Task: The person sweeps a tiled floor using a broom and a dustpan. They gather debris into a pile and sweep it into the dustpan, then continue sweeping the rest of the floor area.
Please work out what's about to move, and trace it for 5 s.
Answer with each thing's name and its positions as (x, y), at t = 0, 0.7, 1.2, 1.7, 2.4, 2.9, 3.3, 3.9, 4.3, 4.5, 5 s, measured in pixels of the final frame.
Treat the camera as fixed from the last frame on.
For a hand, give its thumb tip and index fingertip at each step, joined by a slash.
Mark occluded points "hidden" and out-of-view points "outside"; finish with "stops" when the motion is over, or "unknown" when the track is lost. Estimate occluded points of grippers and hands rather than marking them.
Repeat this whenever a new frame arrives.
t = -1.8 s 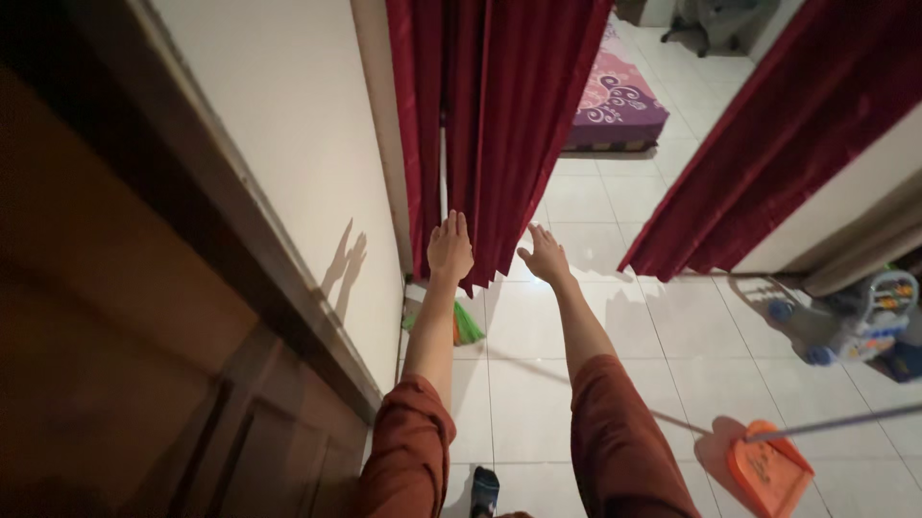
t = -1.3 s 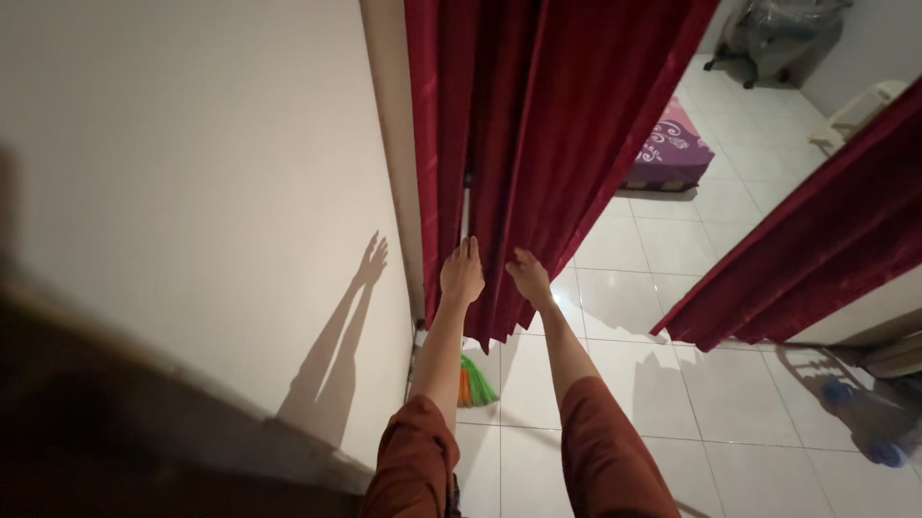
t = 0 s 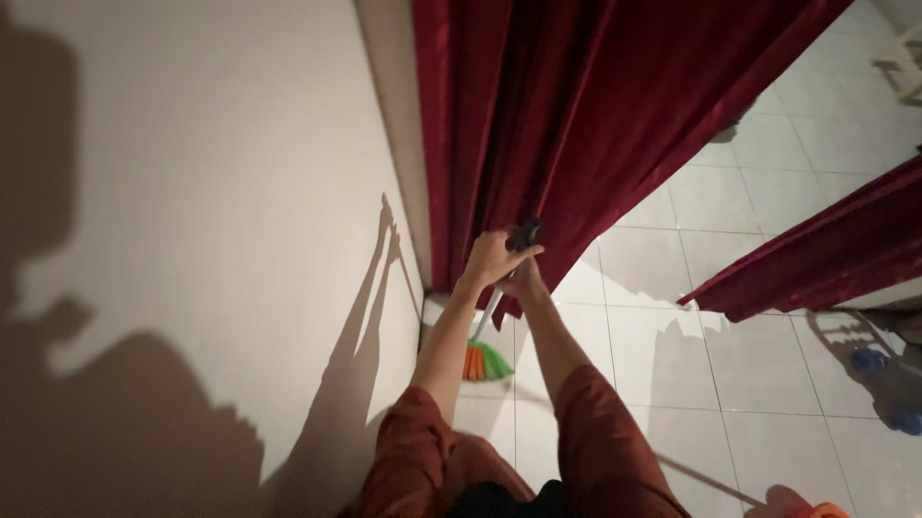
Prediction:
green and orange broom with white handle: (487, 317) (473, 364) (512, 416) (501, 463) outside outside outside (490, 440) (588, 424) (606, 413) (618, 429)
left hand: (536, 253)/(516, 247) (456, 341)/(459, 338) (449, 366)/(448, 365) (458, 409)/(457, 406) (475, 467)/(473, 464) (487, 470)/(485, 467) (495, 456)/(491, 455) (501, 391)/(499, 392) (561, 365)/(556, 367) (580, 355)/(575, 356) (628, 365)/(621, 367)
right hand: (521, 231)/(492, 242) (480, 385)/(481, 387) (507, 444)/(507, 445) (523, 505)/(514, 502) outside outside outside (509, 459)/(500, 471) (591, 464)/(597, 461) (583, 457)/(592, 447) (643, 490)/(636, 484)

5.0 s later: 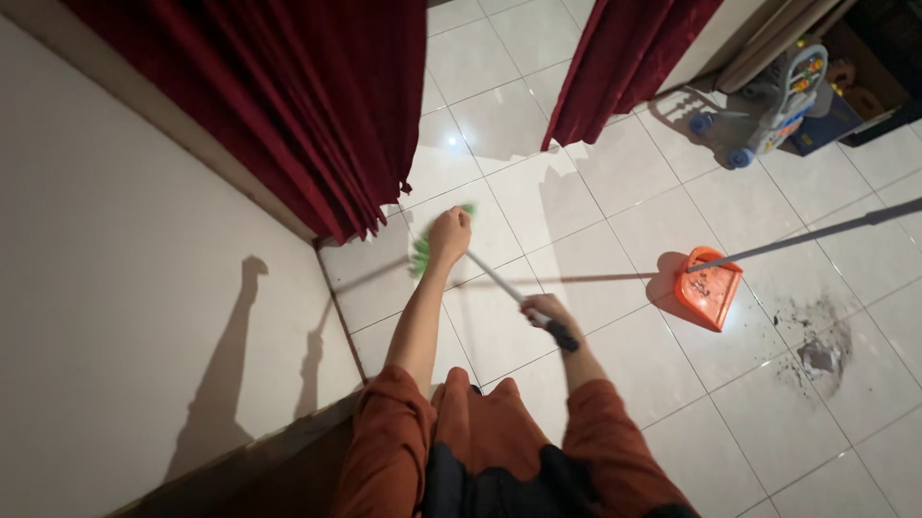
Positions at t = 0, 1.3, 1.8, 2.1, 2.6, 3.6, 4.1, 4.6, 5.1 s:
green and orange broom with white handle: (490, 272) (563, 195) (564, 201) (623, 230) (549, 291) (584, 337) (541, 293) (612, 311) (576, 316)
left hand: (467, 215)/(465, 220) (564, 125)/(559, 130) (573, 147)/(568, 152) (597, 161)/(591, 167) (582, 217)/(577, 221) (564, 252)/(568, 253) (601, 260)/(605, 259) (617, 272)/(619, 272) (619, 299)/(621, 301)
right hand: (523, 307)/(519, 305) (553, 233)/(561, 228) (573, 235)/(566, 238) (583, 270)/(601, 265) (535, 327)/(536, 327) (549, 371)/(552, 372) (541, 342)/(544, 335) (542, 321)/(554, 327) (542, 325)/(550, 334)

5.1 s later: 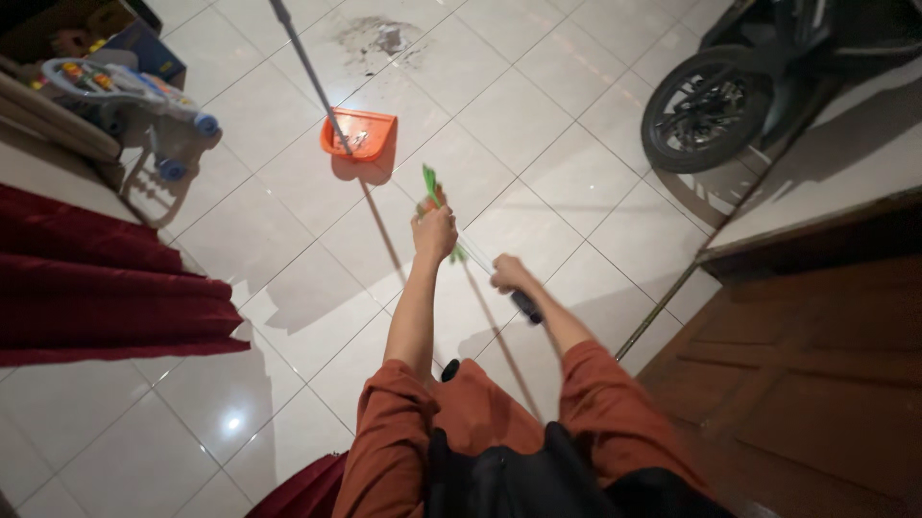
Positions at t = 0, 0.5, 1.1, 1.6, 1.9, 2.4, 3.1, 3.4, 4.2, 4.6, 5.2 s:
green and orange broom with white handle: (470, 252) (522, 251) (546, 315) (574, 316) (530, 354) (547, 342) (519, 348) (563, 387) (618, 342) (603, 276) (631, 284)
left hand: (449, 219)/(449, 217) (490, 256)/(486, 257) (489, 267)/(487, 266) (501, 269)/(498, 267) (487, 272)/(484, 272) (476, 300)/(475, 298) (480, 325)/(480, 321) (501, 310)/(501, 305) (558, 252)/(558, 248) (584, 259)/(584, 254) (631, 251)/(628, 248)
right hand: (492, 280)/(494, 270) (541, 333)/(544, 315) (517, 351)/(522, 351) (544, 371)/(553, 363) (496, 366)/(491, 368) (516, 406)/(528, 396) (500, 419)/(512, 403) (516, 416)/(518, 415) (576, 371)/(589, 359) (590, 355)/(600, 339) (633, 359)/(638, 343)

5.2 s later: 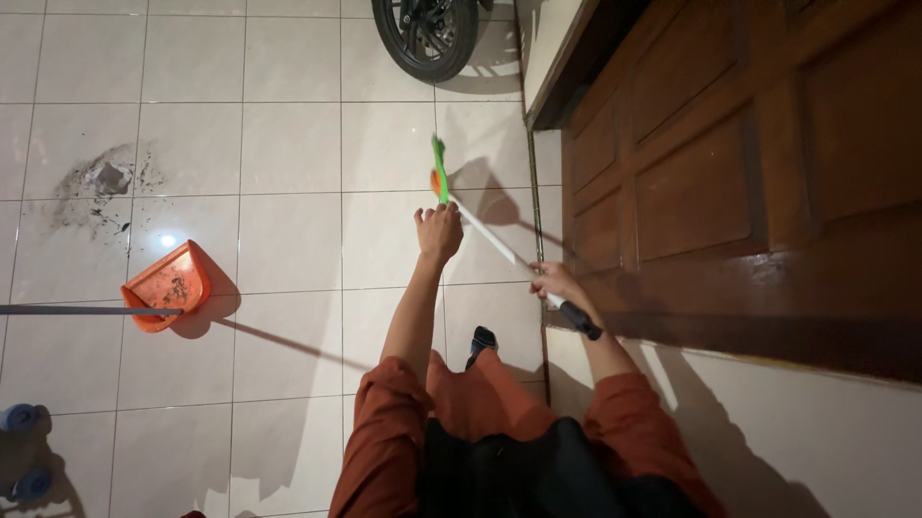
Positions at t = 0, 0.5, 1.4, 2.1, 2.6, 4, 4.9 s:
green and orange broom with white handle: (483, 230) (529, 202) (496, 147) outside outside outside outside
left hand: (455, 214)/(452, 212) (450, 204)/(447, 199) (448, 118)/(445, 118) (469, 16)/(467, 14) outside outside outside
right hand: (533, 286)/(528, 268) (525, 252)/(528, 242) (526, 180)/(523, 174) (541, 50)/(541, 41) outside outside (556, 9)/(544, 4)

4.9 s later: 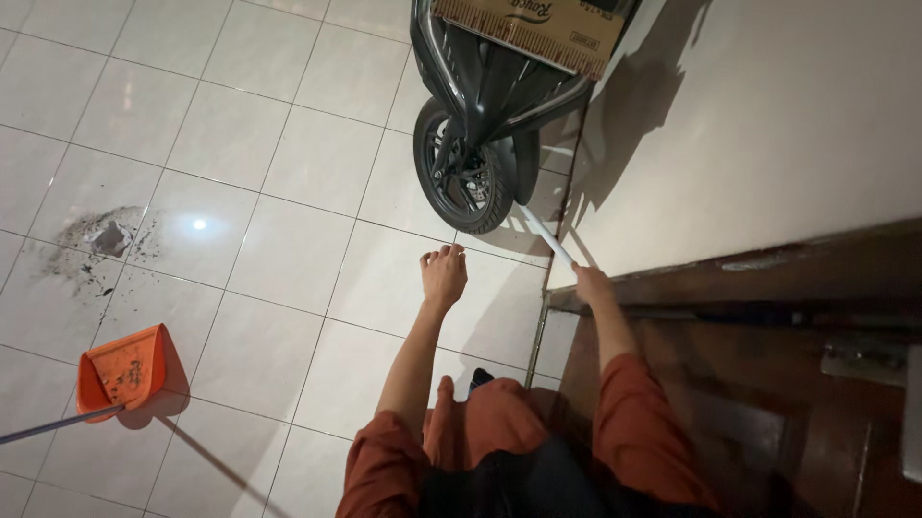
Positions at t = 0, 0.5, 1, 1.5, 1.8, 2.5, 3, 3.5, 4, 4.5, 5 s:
green and orange broom with white handle: (542, 233) (569, 260) (542, 255) (548, 309) (550, 290) (535, 353) (488, 405) (562, 322) (493, 328) (445, 377) (465, 415)
left hand: (462, 256)/(460, 252) (468, 277)/(467, 266) (434, 308)/(434, 301) (445, 337)/(445, 329) (425, 352)/(425, 344) (434, 399)/(433, 393) (420, 430)/(421, 421) (432, 402)/(433, 396) (403, 394)/(403, 391) (386, 423)/(386, 414) (335, 459)/(336, 452)
right hand: (580, 275)/(569, 259) (636, 299)/(626, 289) (549, 297)/(561, 284) (629, 331)/(631, 333) (584, 337)/(596, 323) (590, 393)/(594, 396) (562, 430)/(563, 429) (603, 358)/(612, 353) (505, 371)/(510, 353) (531, 407)/(537, 409) (471, 450)/(472, 449)

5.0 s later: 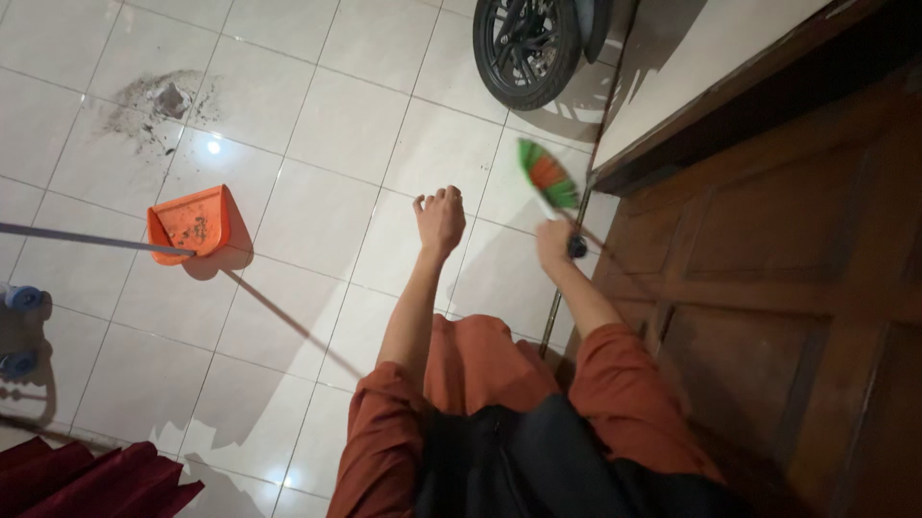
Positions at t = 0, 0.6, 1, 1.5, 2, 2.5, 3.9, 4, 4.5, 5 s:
green and orange broom with white handle: (550, 204) (537, 170) (480, 195) (498, 172) (439, 236) (488, 146) (337, 92) (335, 76) (339, 161) (278, 116)
left hand: (457, 199)/(456, 196) (418, 211)/(412, 196) (405, 224)/(400, 211) (404, 216)/(398, 205) (382, 229)/(376, 221) (369, 193)/(361, 187) (301, 135)/(295, 130) (290, 140)/(284, 134) (221, 170)/(212, 167) (198, 182)/(190, 179)
right hand: (554, 233)/(554, 236) (588, 189)/(591, 193) (496, 224)/(501, 226) (548, 190)/(550, 192) (478, 240)/(482, 242) (537, 156)/(540, 160) (417, 85)/(422, 85) (419, 67)/(430, 66) (361, 132)/(366, 134) (342, 100)/(350, 95)

